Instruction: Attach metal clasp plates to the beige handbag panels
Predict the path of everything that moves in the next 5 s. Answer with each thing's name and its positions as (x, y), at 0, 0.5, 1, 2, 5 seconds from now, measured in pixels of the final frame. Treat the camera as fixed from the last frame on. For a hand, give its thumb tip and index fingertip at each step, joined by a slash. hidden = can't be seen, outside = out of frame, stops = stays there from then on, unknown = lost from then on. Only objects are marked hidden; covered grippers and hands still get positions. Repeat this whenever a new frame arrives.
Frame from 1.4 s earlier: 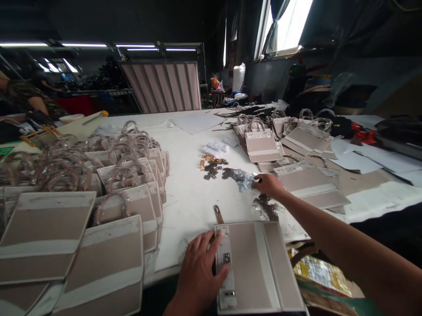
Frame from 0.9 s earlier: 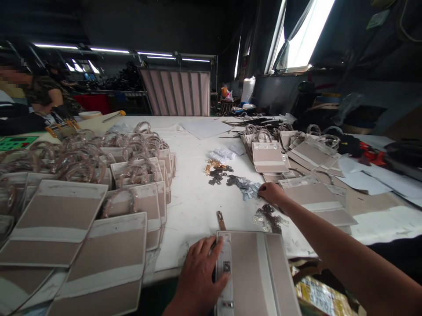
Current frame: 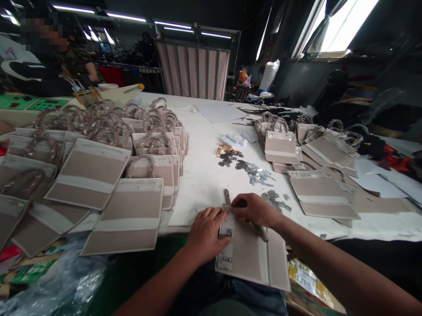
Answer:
beige handbag panel with handle: (252, 249) (251, 250) (251, 251) (251, 250) (248, 239)
left hand: (230, 238)/(229, 211) (231, 237)/(228, 213) (231, 234)/(229, 213) (227, 223)/(226, 208) (228, 210)/(228, 208)
right hand: (239, 211)/(234, 208) (236, 213)/(231, 213) (236, 213)/(231, 212) (236, 212)/(233, 213) (220, 188)/(229, 200)

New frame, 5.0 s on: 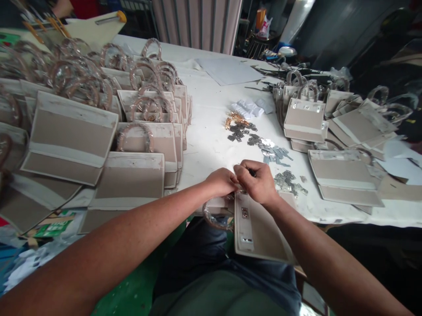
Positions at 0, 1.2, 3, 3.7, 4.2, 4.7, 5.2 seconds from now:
beige handbag panel with handle: (262, 226) (272, 225) (329, 142) stops
beige handbag panel with handle: (343, 177) (343, 177) outside (255, 231) (210, 216) (222, 224) (226, 222)
left hand: (237, 192)/(237, 190) (253, 196)/(251, 199) (261, 198)/(247, 198) (234, 223)/(244, 186) (245, 219)/(238, 207) (245, 197)/(252, 191) (242, 203)/(247, 193)
right hand: (235, 169)/(245, 185) (287, 219)/(278, 212) outside unknown

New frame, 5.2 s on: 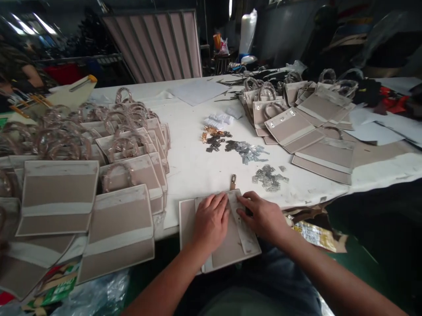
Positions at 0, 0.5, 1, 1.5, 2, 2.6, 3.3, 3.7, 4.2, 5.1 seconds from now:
small metal clasp plate: hidden hidden hidden (257, 179) (245, 217) (241, 219) (261, 177) hidden hidden hidden
small metal clasp plate: hidden hidden hidden hidden hidden hidden hidden (256, 156) (242, 173) (230, 194)
left hand: (227, 208)/(230, 197) (228, 211)/(231, 195) (228, 211)/(231, 195) (233, 215)/(232, 196) (239, 224)/(231, 196) (236, 221)/(232, 195) (232, 220)/(229, 194) (232, 220)/(227, 195) (236, 221)/(227, 195) (236, 224)/(228, 196)
right hand: (242, 209)/(237, 198) (240, 209)/(236, 196) (241, 206)/(235, 196) (258, 182)/(256, 178) (255, 217)/(247, 217) (247, 220)/(243, 217) (267, 180)/(262, 177) (256, 157)/(257, 158) (245, 173)/(244, 174) (236, 196)/(234, 196)

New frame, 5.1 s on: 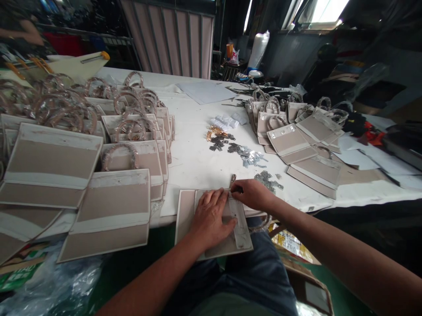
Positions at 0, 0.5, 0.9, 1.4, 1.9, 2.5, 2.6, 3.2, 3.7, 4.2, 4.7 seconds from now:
wooden-handled hand tool: hidden (261, 191) (246, 184) (234, 190) (228, 184) (226, 193) (229, 186) (238, 190) (238, 191) (274, 246) hidden
small metal clasp plate: (230, 191) (231, 194) (231, 194) (227, 194) (228, 194) (230, 195) (230, 195) (232, 195) (235, 197) stops
left hand: (233, 219)/(229, 193) (228, 197)/(230, 195) (228, 196)/(230, 195) (223, 194)/(223, 189) (224, 193)/(220, 193) (227, 195)/(220, 193) (227, 195)/(220, 192) (227, 196)/(223, 194) (228, 208)/(225, 195) (232, 255)/(236, 221) (230, 253)/(238, 224)
right hand: (235, 194)/(233, 193) (248, 168)/(250, 177) (260, 158)/(261, 174) (233, 167)/(234, 183) (209, 185)/(223, 197) (224, 176)/(229, 196) (231, 173)/(233, 194) (242, 169)/(243, 188) (231, 170)/(234, 188) (260, 213)/(263, 227) (246, 230)/(241, 225)

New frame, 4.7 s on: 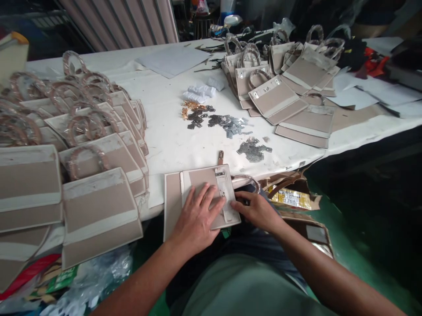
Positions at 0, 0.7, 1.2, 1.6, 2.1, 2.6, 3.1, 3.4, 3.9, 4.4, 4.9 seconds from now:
right hand: (232, 202)/(229, 198) (232, 198)/(229, 202) (228, 197)/(232, 206) (227, 197)/(233, 206) (228, 201)/(230, 205) (229, 196)/(231, 206) (228, 195)/(235, 207) (227, 195)/(239, 207) (227, 194)/(236, 206) (237, 199)/(234, 191) (227, 196)/(230, 195)

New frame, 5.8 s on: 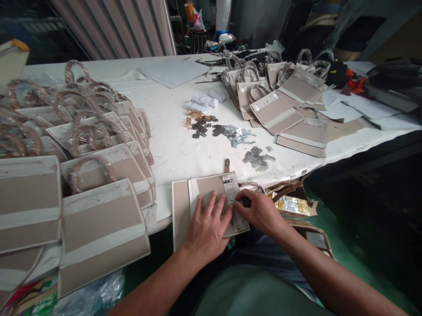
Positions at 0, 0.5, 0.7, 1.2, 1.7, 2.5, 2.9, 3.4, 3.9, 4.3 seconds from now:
wooden-handled hand tool: hidden hidden hidden hidden hidden (272, 206) (282, 201) (282, 196) (282, 189) (282, 184)
right hand: (238, 203)/(237, 203) (238, 204)/(236, 204) (238, 204)/(236, 206) (238, 203)/(240, 209) (239, 202)/(239, 207) (260, 196)/(259, 203) (272, 178)/(270, 179) (256, 164)/(255, 160) (250, 162)/(252, 160) (253, 170)/(254, 170)

